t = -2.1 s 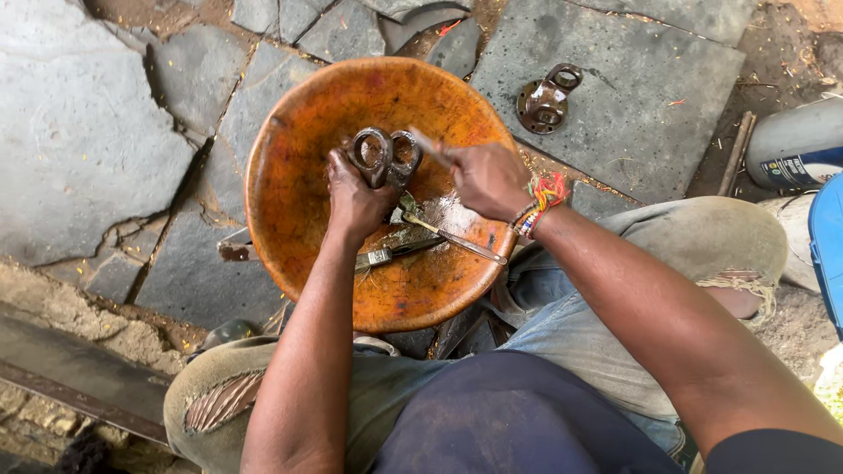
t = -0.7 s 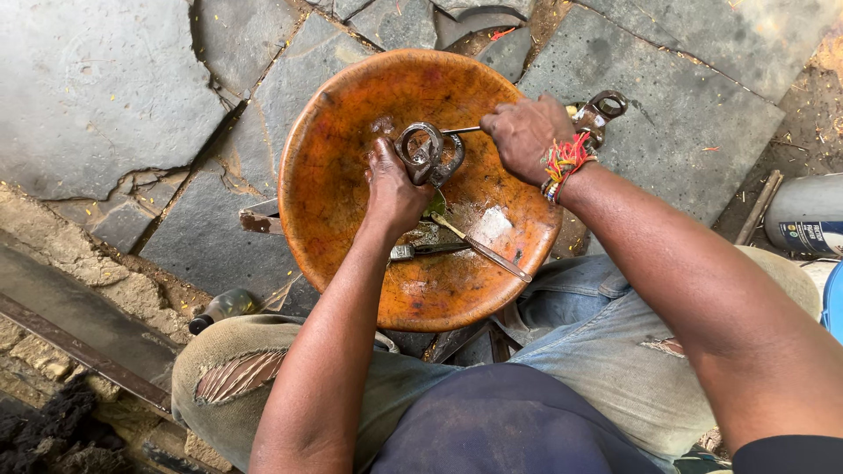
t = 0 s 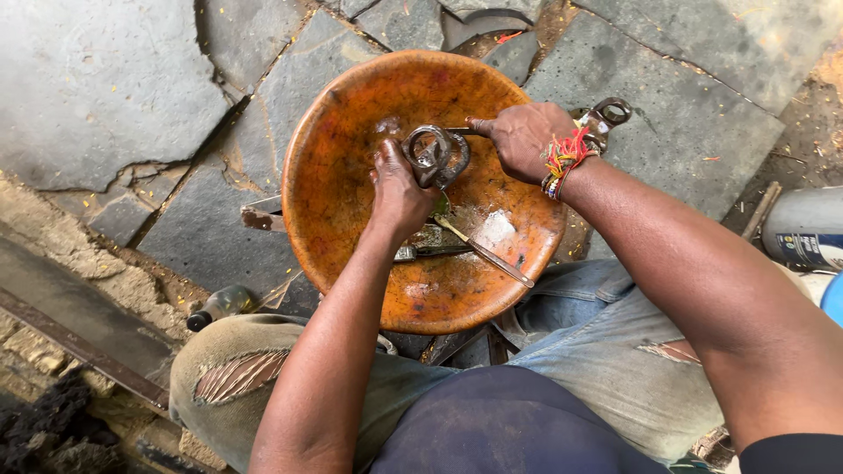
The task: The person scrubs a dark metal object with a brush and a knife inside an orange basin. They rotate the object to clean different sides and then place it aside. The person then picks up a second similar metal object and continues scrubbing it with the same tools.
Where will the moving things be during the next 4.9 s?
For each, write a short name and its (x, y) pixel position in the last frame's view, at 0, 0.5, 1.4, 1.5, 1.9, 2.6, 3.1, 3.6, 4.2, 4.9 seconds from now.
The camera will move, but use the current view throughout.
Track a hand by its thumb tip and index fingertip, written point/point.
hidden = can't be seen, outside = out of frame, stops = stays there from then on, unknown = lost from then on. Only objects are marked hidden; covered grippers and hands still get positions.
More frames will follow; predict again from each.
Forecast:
knife: (461, 130) (461, 136) (461, 146) (459, 138) (459, 134) (467, 171) (459, 176) (453, 177) (457, 161) (485, 180)
left hand: (434, 191)/(396, 152) (437, 189)/(383, 138) (435, 190)/(381, 138) (437, 192)/(386, 140) (435, 192)/(385, 141) (434, 191)/(382, 144) (436, 189)/(383, 140) (433, 192)/(380, 145) (438, 189)/(397, 146) (434, 190)/(394, 147)
right hand: (502, 127)/(473, 122) (507, 139)/(480, 136) (508, 153)/(467, 147) (503, 138)/(466, 138) (509, 133)/(475, 130) (485, 179)/(495, 187) (484, 188)/(471, 180) (480, 189)/(458, 174) (483, 162)/(454, 159) (534, 183)/(497, 181)

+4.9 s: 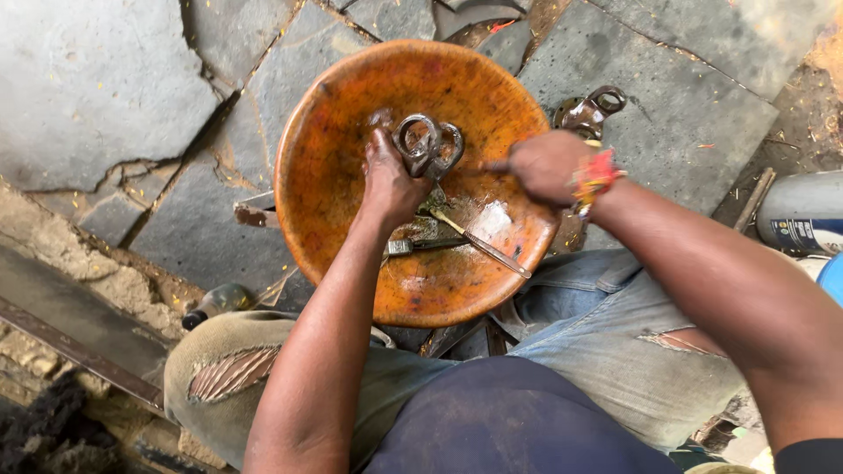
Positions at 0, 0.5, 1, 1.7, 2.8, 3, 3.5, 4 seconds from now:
knife: (478, 169) (461, 136) (465, 139) (462, 130) (458, 159) (458, 164) (460, 204) (461, 197)
left hand: (427, 180)/(387, 137) (427, 183)/(392, 140) (429, 185)/(379, 133) (428, 184)/(379, 134) (427, 179)/(393, 135) (430, 177)/(390, 130) (427, 178)/(367, 126) (422, 165)/(389, 124)
right hand: (527, 170)/(490, 169) (495, 138)/(476, 136) (489, 147)/(496, 150) (496, 137)/(479, 134) (460, 150)/(467, 162) (500, 178)/(464, 168) (493, 215)/(464, 201) (490, 212)/(463, 188)

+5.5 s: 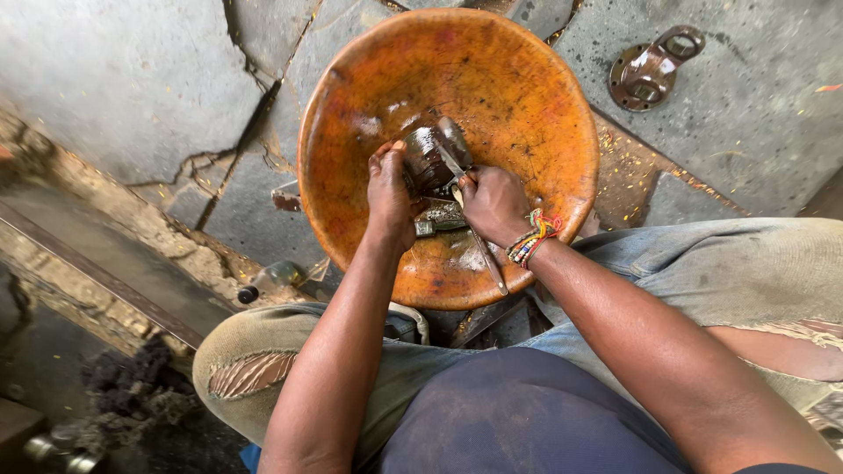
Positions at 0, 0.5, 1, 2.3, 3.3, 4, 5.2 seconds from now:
dark metal yoke with two rings: (432, 155) (446, 144) (441, 135) (447, 106) (446, 109) (447, 119) (442, 133)
knife: (450, 161) (455, 154) (452, 182) (457, 131) (464, 136) (458, 164) (440, 177)
left hand: (396, 150)/(398, 148) (416, 140)/(388, 153) (389, 99)/(398, 121) (418, 74)/(417, 85) (419, 79)/(417, 89) (418, 87)/(416, 93) (416, 104)/(413, 109)
right hand: (467, 188)/(479, 196) (478, 165)/(483, 164) (470, 200)/(464, 190) (486, 146)/(453, 123) (498, 157)/(462, 128) (482, 186)/(462, 167) (474, 189)/(449, 173)

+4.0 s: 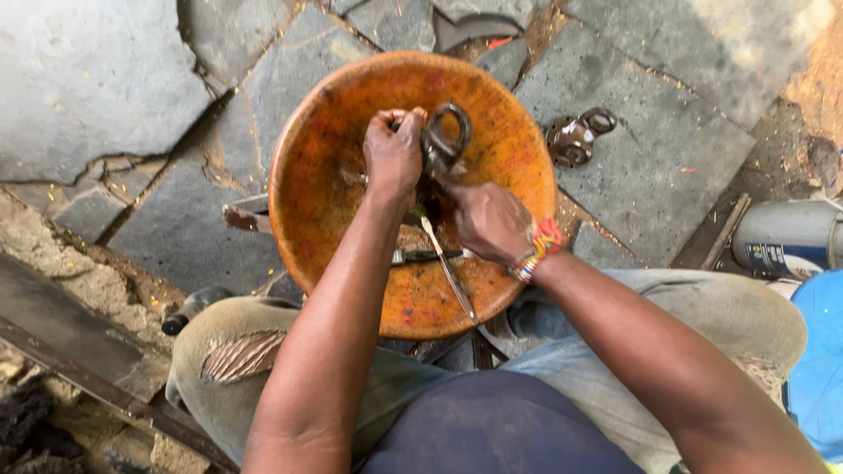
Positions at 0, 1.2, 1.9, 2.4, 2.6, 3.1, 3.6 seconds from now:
dark metal yoke with two rings: (440, 142) (433, 154) (427, 165) (422, 165) (423, 162) (407, 168) (401, 168)
knife: (444, 186) (423, 196) (443, 188) (417, 203) (423, 191) (408, 204) (459, 203)
left hand: (418, 107)/(411, 114) (412, 123)/(407, 128) (402, 135)/(399, 139) (392, 140)/(391, 143) (385, 147)/(385, 151) (372, 157)/(354, 160) (378, 152)/(347, 145)
right hand: (467, 208)/(445, 189) (456, 210)/(432, 193) (459, 206)/(454, 197) (431, 217)/(430, 220) (433, 201)/(434, 211) (424, 220)/(426, 224) (467, 203)/(472, 207)

